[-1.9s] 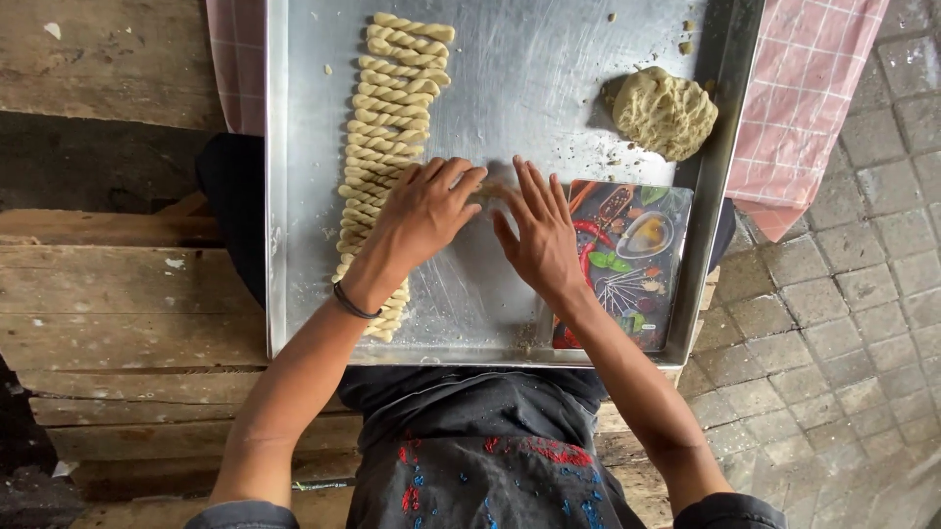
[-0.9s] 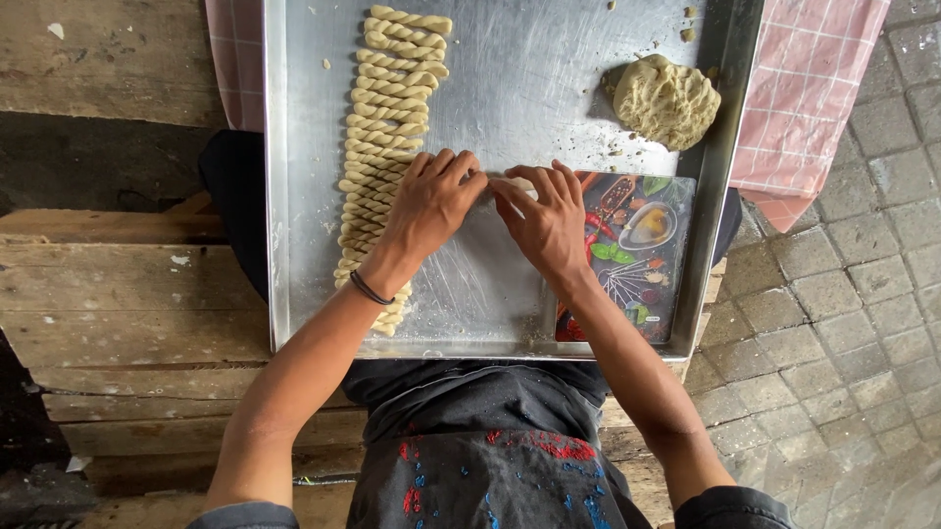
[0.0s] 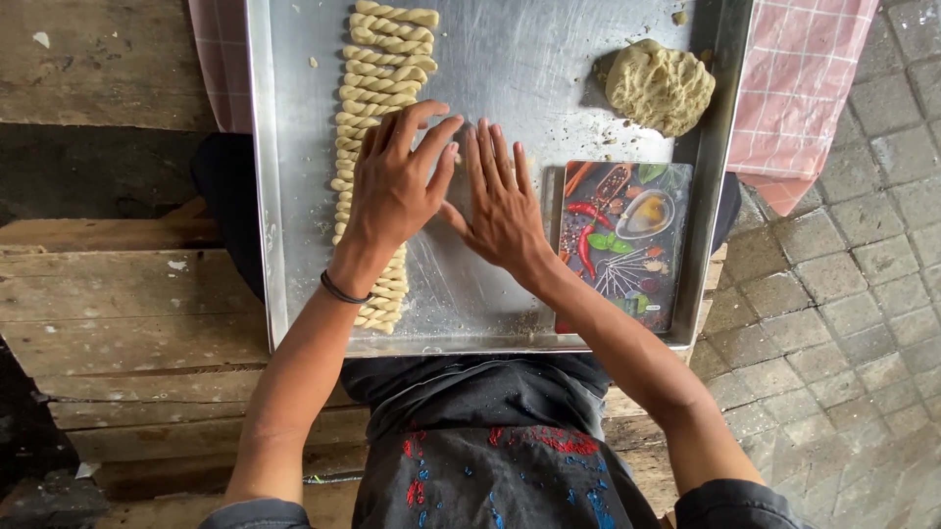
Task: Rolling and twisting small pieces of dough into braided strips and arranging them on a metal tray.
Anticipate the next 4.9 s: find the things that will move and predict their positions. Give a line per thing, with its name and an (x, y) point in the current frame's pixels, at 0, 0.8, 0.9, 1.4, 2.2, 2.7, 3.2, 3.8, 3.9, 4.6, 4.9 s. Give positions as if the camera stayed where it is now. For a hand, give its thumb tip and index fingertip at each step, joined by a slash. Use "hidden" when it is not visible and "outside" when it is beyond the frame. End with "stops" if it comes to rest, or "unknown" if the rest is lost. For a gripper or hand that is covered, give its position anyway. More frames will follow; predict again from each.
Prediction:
dough strip: (473, 156) (506, 170) (484, 156) (478, 129) (485, 122) (498, 118) (475, 109) (510, 137) (513, 129) (506, 143) (503, 127)
left hand: (450, 144)/(459, 120) (498, 201)/(500, 172) (525, 232)/(506, 171) (527, 237)/(490, 153) (519, 220)/(481, 137) (513, 215)/(474, 134) (533, 214)/(506, 129) (531, 209)/(503, 135) (538, 203)/(506, 126) (537, 216)/(493, 137) (542, 195)/(502, 118)
right hand: (437, 203)/(467, 136) (467, 245)/(497, 180) (471, 227)/(495, 161) (476, 173)/(497, 111) (473, 163)/(510, 96) (472, 159)/(524, 96) (477, 190)/(515, 115) (493, 215)/(523, 131) (492, 200)/(529, 121) (512, 216)/(533, 131) (484, 177)/(507, 109)

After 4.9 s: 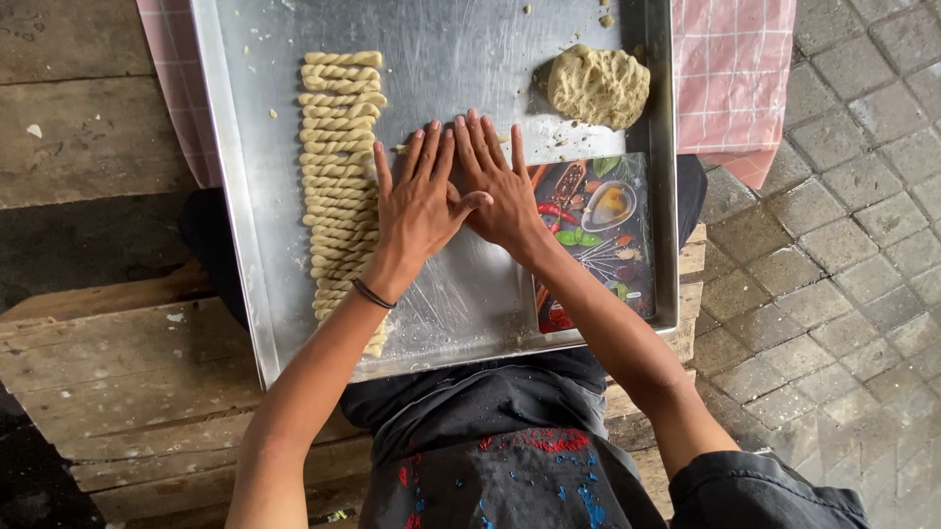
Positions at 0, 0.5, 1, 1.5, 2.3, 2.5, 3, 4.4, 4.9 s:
dough strip: (453, 144) (458, 151) (454, 160) (464, 156) (468, 157) (466, 161) (465, 170) (458, 170) (458, 174)
left hand: (497, 200)/(451, 136) (491, 209)/(447, 149) (471, 209)/(426, 151) (455, 160)/(458, 153) (459, 166)/(464, 147) (462, 168)/(467, 149) (462, 169)/(470, 155) (455, 161)/(457, 150) (447, 154)/(452, 148)
right hand: (446, 192)/(455, 127) (457, 213)/(466, 140) (467, 206)/(480, 144) (477, 160)/(477, 143) (460, 181)/(469, 171) (461, 188)/(466, 176) (467, 187)/(468, 182) (464, 183)/(466, 174) (470, 182)/(463, 165)

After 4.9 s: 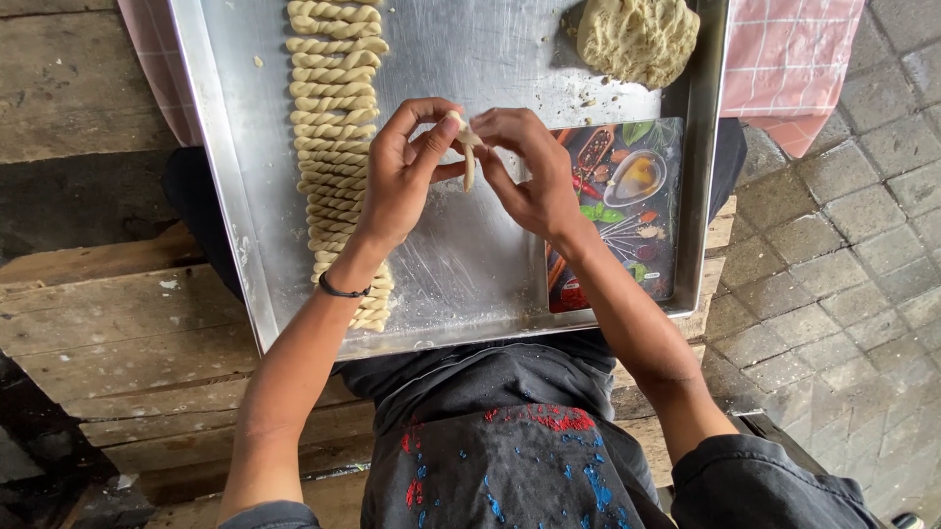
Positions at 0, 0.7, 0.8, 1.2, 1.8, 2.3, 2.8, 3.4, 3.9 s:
dough strip: (468, 143) (472, 129) (469, 128) (467, 126) (478, 127) (479, 124) (452, 147) (349, 346) (355, 345)
left hand: (455, 119)/(462, 110) (454, 129)/(456, 112) (449, 126)/(454, 111) (438, 118)/(444, 104) (440, 121)/(446, 107) (435, 122)/(441, 107) (409, 146)/(424, 122) (319, 354)/(326, 344) (335, 341)/(330, 340)
right hand: (481, 152)/(473, 132) (496, 131)/(498, 119) (484, 145)/(488, 121) (489, 141)/(475, 131) (501, 144)/(494, 123) (503, 137)/(502, 111) (479, 157)/(475, 146) (366, 354)/(368, 342) (381, 346)/(376, 326)

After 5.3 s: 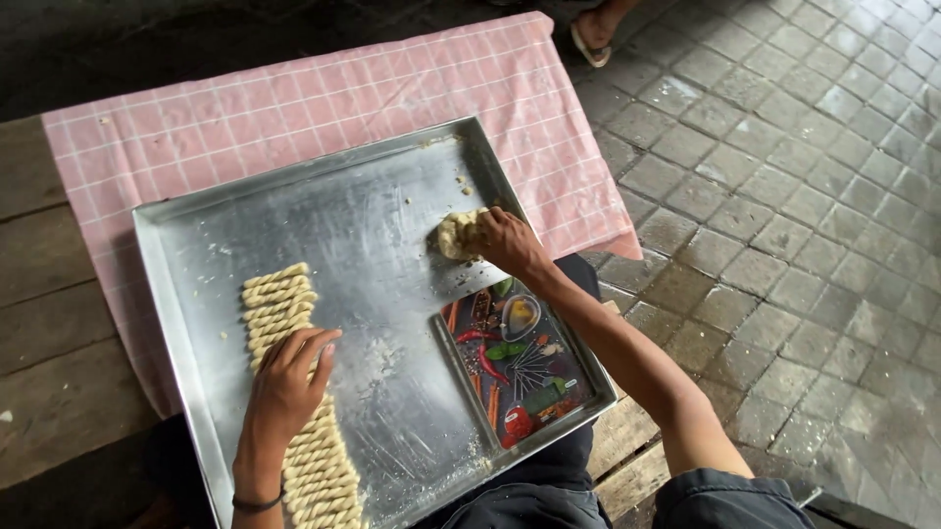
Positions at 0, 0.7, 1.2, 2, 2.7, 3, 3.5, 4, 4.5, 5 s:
small dough piece: hidden hidden (494, 242) (499, 302) (504, 315) stops
right hand: (468, 242)/(478, 225) (485, 252)/(480, 237) (485, 251)/(490, 232) (499, 321)/(493, 308) (480, 247)/(482, 233) (491, 241)/(495, 235) (486, 244)/(495, 233) (500, 237)/(500, 236) (515, 292)/(514, 279) (500, 314)/(504, 303)

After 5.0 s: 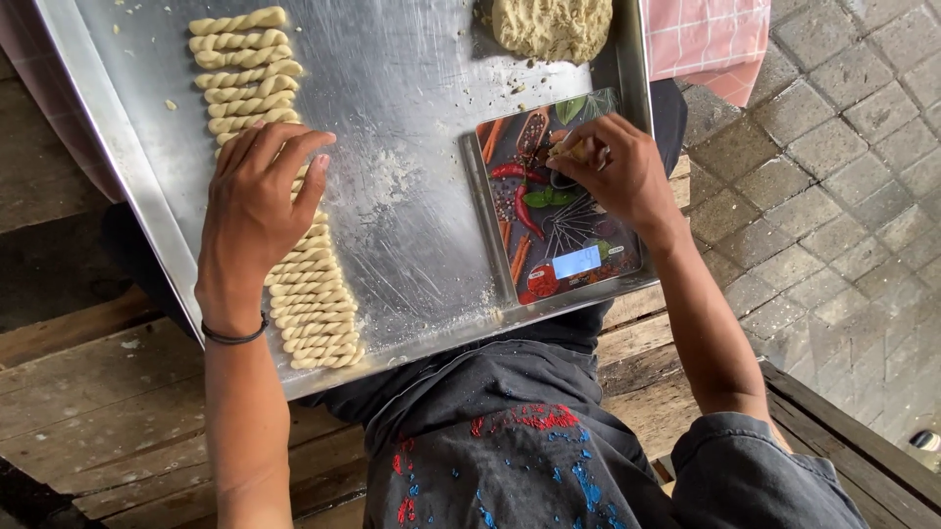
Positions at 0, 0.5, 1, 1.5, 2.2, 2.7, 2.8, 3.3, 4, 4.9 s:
small dough piece: (560, 151) (563, 153) (563, 153) (563, 153) (563, 153) (564, 166) (571, 171) (427, 187) (430, 201) (400, 183)
left hand: (324, 158)/(333, 139) (318, 159)/(324, 140) (314, 158)/(321, 139) (313, 162)/(316, 140) (315, 170)/(322, 156) (320, 169)/(327, 152) (327, 171)/(333, 153) (421, 209)/(415, 174) (415, 231)/(411, 198) (413, 196)/(409, 176)
right hand: (560, 156)/(570, 141) (559, 18)/outside (561, 26)/(568, 20) (562, 35)/(571, 28) (573, 130)/(579, 119) (559, 180)/(552, 149) (555, 177)/(551, 153) (423, 191)/(429, 167) (439, 188)/(434, 178) (451, 151)/(447, 131)

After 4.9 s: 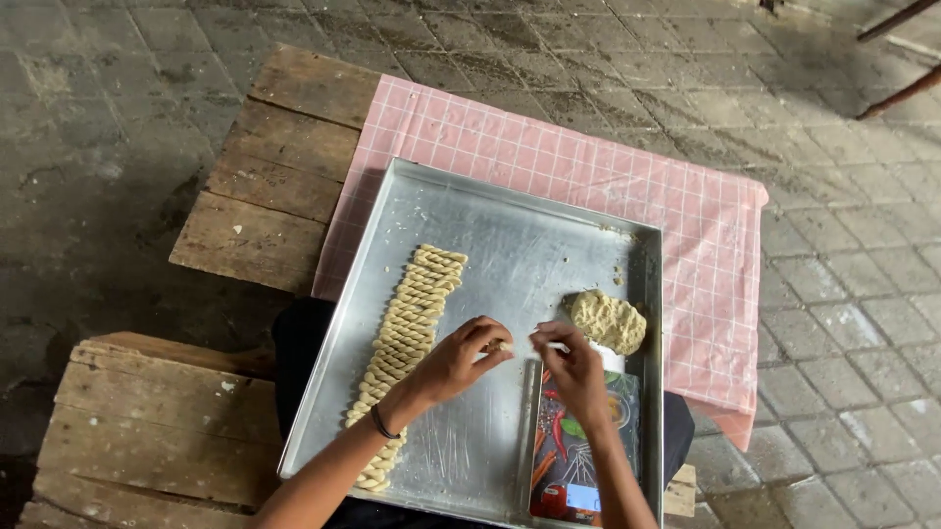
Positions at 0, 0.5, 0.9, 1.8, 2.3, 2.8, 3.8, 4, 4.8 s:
small dough piece: (501, 347) (506, 372) (531, 365) (520, 377) (512, 389) (522, 382) (509, 384) (512, 385) (521, 381)
left hand: (509, 354)/(511, 343) (522, 375)/(520, 358) (528, 381)/(530, 354) (530, 401)/(532, 353) (518, 391)/(523, 380) (523, 379)/(544, 360) (530, 398)/(539, 367) (525, 387)/(533, 374) (528, 391)/(537, 366)
right hand: (538, 344)/(540, 333) (545, 353)/(523, 373) (522, 358)/(525, 385) (517, 377)/(520, 400) (517, 393)/(509, 408) (513, 382)/(517, 407) (516, 381)/(502, 388) (519, 381)/(498, 394) (520, 378)/(513, 401)

